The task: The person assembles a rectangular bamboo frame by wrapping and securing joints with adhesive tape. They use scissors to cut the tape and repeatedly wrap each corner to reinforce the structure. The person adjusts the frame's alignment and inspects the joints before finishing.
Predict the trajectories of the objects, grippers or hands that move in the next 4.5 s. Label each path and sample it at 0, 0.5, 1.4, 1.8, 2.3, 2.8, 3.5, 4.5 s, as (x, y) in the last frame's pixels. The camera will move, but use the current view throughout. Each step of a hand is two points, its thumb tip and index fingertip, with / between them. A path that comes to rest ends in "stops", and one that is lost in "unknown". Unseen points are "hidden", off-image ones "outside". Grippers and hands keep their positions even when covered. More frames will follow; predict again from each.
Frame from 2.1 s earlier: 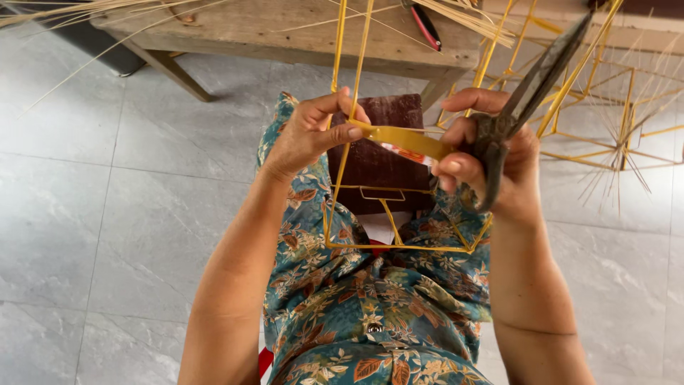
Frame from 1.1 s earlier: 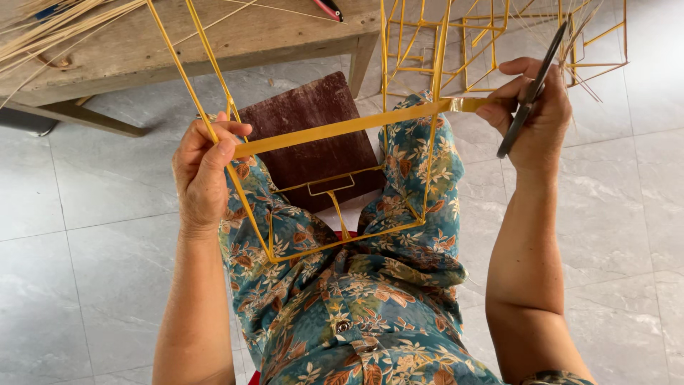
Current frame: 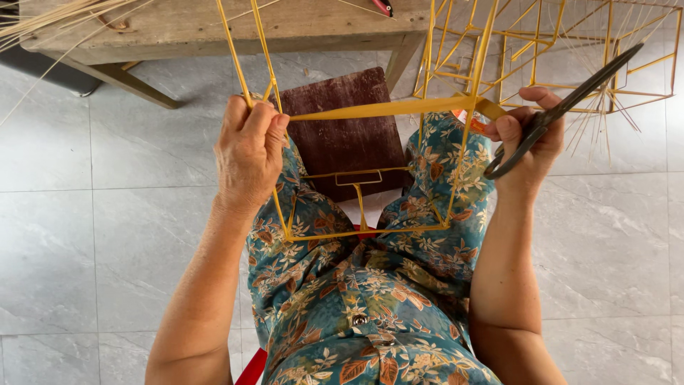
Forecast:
yellow-taped rectangular bamboo frame: (358, 105) (358, 91) (359, 78) (359, 78) (370, 123) (385, 146) (344, 136) (336, 131)
large dark metal scissors: (554, 113) (534, 107) (534, 100) (532, 106) (565, 119) (555, 132) (508, 136) (532, 110)
roll of yellow tape: (479, 115) (466, 106) (463, 101) (469, 105) (456, 154) (437, 171) (400, 181) (459, 125)
left hand: (286, 113)/(281, 118) (287, 102)/(282, 89) (382, 84)/(377, 75) (439, 77)/(440, 74) (428, 149)/(386, 158) (385, 152)/(368, 165) (292, 161)/(293, 154) (274, 151)/(262, 142)
right hand: (500, 114)/(525, 97) (484, 105)/(508, 88) (487, 98)/(506, 85) (486, 104)/(504, 91) (504, 164)/(507, 112) (481, 178)/(493, 116) (459, 196)/(452, 114) (472, 134)/(503, 93)

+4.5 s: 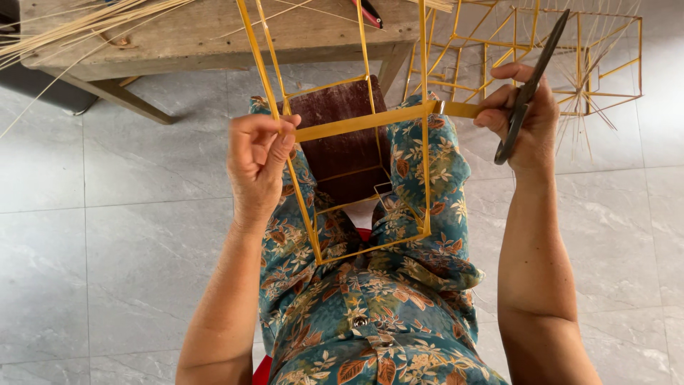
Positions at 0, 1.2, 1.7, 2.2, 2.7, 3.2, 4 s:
yellow-taped rectangular bamboo frame: (353, 112) (355, 98) (351, 98) (362, 95) (355, 83) (355, 87) (355, 89)
large dark metal scissors: (529, 91) (519, 96) (526, 94) (533, 95) (550, 100) (459, 169) (460, 161)
roll of yellow tape: (462, 110) (450, 111) (450, 110) (456, 111) (452, 89) (463, 86) (474, 88)
left hand: (294, 133)/(282, 125) (401, 111)/(409, 89) (408, 102)/(408, 93) (426, 88)/(434, 47) (427, 99)/(437, 86) (425, 92)/(444, 74) (428, 95)/(449, 79)
right hand: (475, 117)/(500, 78) (470, 116)/(485, 85) (475, 117)/(491, 85) (481, 116)/(497, 84) (492, 125)/(530, 78) (441, 193)/(441, 180) (444, 181)/(433, 171)

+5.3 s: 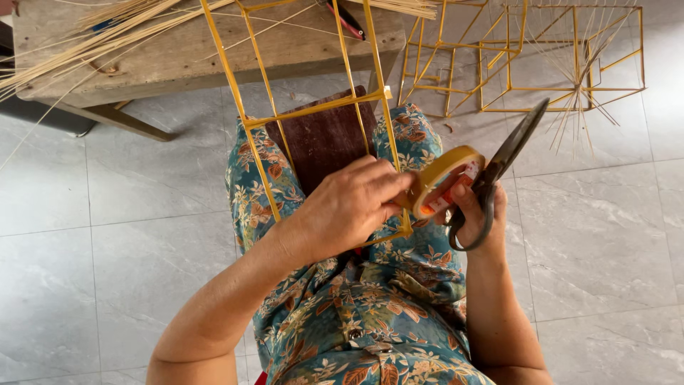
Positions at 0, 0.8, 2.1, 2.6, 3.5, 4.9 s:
yellow-taped rectangular bamboo frame: (315, 107) (303, 98) (310, 85) (310, 88) (304, 92) (316, 136)
large dark metal scissors: (495, 169) (488, 70) outside (367, 7) stops
roll of yellow tape: (447, 184) (456, 50) hidden (373, 24) stops
left hand: (401, 212)/(411, 177) (262, 175)/(228, 144) (274, 167)/(287, 151) (274, 167)/(287, 151) (278, 173)/(284, 152) (269, 188)/(283, 172)
right hand: (456, 188)/(452, 175) (462, 50)/(464, 55) (358, 4)/outside outside (316, 87)/(307, 68) (407, 217)/(382, 202)

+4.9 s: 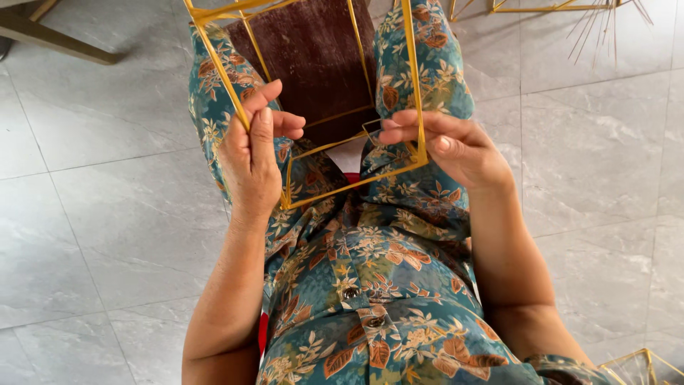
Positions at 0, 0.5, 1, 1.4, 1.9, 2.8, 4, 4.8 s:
yellow-taped rectangular bamboo frame: (315, 32) (316, 34) (305, 17) (314, 24) (311, 28) (318, 26) (329, 44) (326, 57)
left hand: (261, 108)/(276, 85) (265, 114)/(280, 94) (265, 114)/(276, 92) (284, 144)/(286, 115) (291, 156)/(296, 130) (290, 154)/(294, 130) (258, 54)/(276, 43) outside
right hand: (438, 140)/(405, 122) (418, 152)/(412, 151) (414, 133)/(405, 100) outside outside outside (435, 77)/(401, 66) (436, 80)/(404, 70)

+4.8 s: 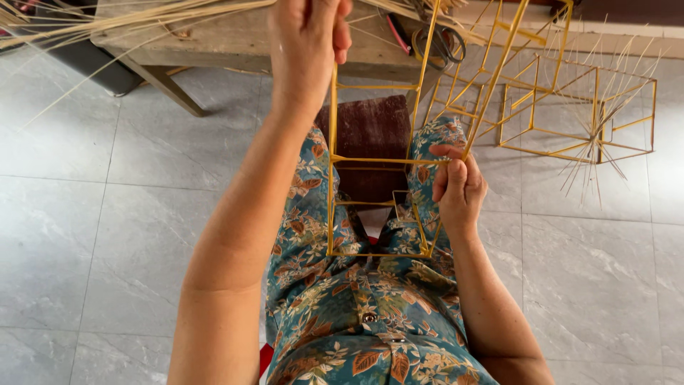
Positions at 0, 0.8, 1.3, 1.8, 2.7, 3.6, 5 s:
yellow-taped rectangular bamboo frame: (393, 128) (391, 124) (391, 127) (396, 126) (401, 142) (394, 151) (386, 156)
left hand: outside/(346, 16) (373, 152)/(367, 143) (334, 171)/(331, 142) (353, 227)/(355, 218) (435, 158)/(456, 141) (349, 157)/(342, 138) outside/(283, 7)
right hand: (460, 157)/(437, 152) (445, 172)/(434, 156) (427, 203)/(413, 195) (437, 199)/(427, 191) (461, 198)/(471, 178) (457, 179)/(449, 168) (434, 178)/(442, 170)

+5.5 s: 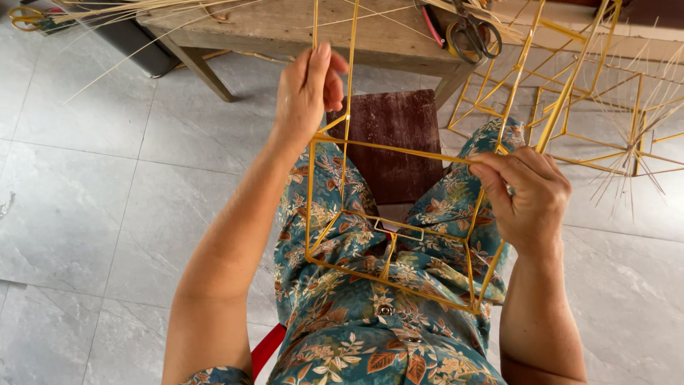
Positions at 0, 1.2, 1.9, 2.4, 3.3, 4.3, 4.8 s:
yellow-taped rectangular bamboo frame: (419, 141) (431, 141) (442, 131) (457, 161) (449, 139) (458, 132) (455, 135)
left hand: (323, 45)/(344, 71) (319, 206)/(336, 202) (390, 249)/(395, 220) (346, 115)/(366, 135) (345, 126)/(342, 166) (377, 45)/(397, 79) outside
right hand: (472, 164)/(479, 158) (504, 156)/(506, 154) (541, 141)/(521, 161) (546, 149)/(523, 177) (528, 181)/(527, 138) (492, 164)/(500, 141) (486, 161)/(491, 139)

